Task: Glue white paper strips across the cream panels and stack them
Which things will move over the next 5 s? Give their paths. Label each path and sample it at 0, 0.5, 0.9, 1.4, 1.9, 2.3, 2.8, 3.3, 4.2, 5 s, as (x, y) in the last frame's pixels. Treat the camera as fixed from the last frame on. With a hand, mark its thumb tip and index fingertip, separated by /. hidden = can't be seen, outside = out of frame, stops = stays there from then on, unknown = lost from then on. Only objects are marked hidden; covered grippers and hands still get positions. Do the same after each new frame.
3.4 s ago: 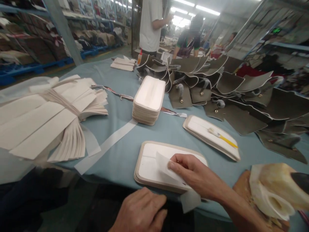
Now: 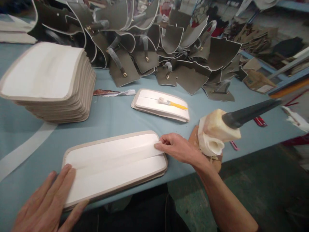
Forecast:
white paper strip: (118, 161) (118, 164) (121, 160) (127, 150) stops
yellow-handled glue brush: (172, 104) (172, 104) (172, 104) (172, 104) (172, 104) (172, 104) (172, 104) (172, 104) (169, 102) (158, 89)
right hand: (157, 145)/(163, 151) (157, 146)/(163, 151) (162, 145)/(164, 146) (127, 181)/(132, 154) (133, 177)/(140, 152) (132, 179)/(141, 152) (120, 165)/(118, 159) (180, 105)/(180, 98) (175, 103)/(175, 101) (156, 82)/(155, 91)

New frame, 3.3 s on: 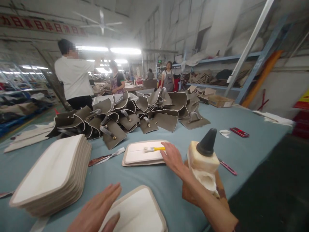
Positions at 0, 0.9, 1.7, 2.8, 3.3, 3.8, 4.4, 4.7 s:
yellow-handled glue brush: (155, 149) (154, 149) (140, 145) (163, 141) (175, 140) (153, 144) (139, 146) (161, 142)
right hand: (163, 151)/(161, 144) (160, 148)/(160, 147) (138, 141)/(140, 146) (162, 139)/(164, 144) (173, 138)/(175, 141) (153, 142)/(154, 145) (139, 143)/(139, 148) (159, 139)/(160, 145)

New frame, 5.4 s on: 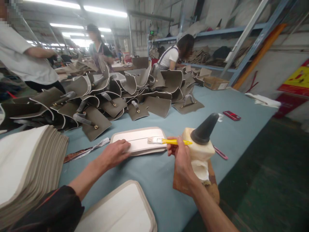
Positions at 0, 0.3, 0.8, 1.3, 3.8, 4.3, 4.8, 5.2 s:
yellow-handled glue brush: (168, 141) (163, 155) (147, 138) hidden (150, 141) stops
cream panel with centre seam: (139, 139) (142, 134) (130, 119) (117, 163) outside stops
left hand: (128, 152)/(129, 150) (123, 144)/(125, 145) (101, 140)/(105, 143) (73, 201)/(78, 204) outside unknown
right hand: (176, 136)/(167, 140) (171, 148)/(164, 153) (152, 134)/(148, 138) (148, 171)/(152, 176) unknown

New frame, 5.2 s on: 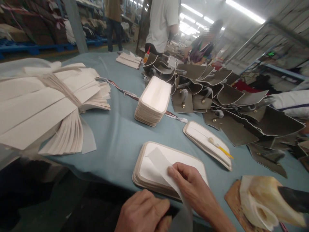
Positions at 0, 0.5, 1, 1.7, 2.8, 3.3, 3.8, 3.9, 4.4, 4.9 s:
white paper strip: (178, 184) (174, 168) (173, 167) (179, 174) (184, 168) (178, 167) (176, 168) (180, 168) stops
left hand: (164, 210)/(171, 209) (136, 178)/(141, 171) (136, 173)/(141, 164) (155, 183)/(154, 159) unknown
right hand: (167, 165)/(176, 183) (159, 159)/(171, 167) (159, 159)/(172, 165) (168, 162)/(172, 167) (210, 172)/(216, 181) (207, 171)/(210, 177) (212, 174)/(211, 173) (214, 174)/(213, 167) (177, 187)/(187, 169) (183, 187)/(196, 171)

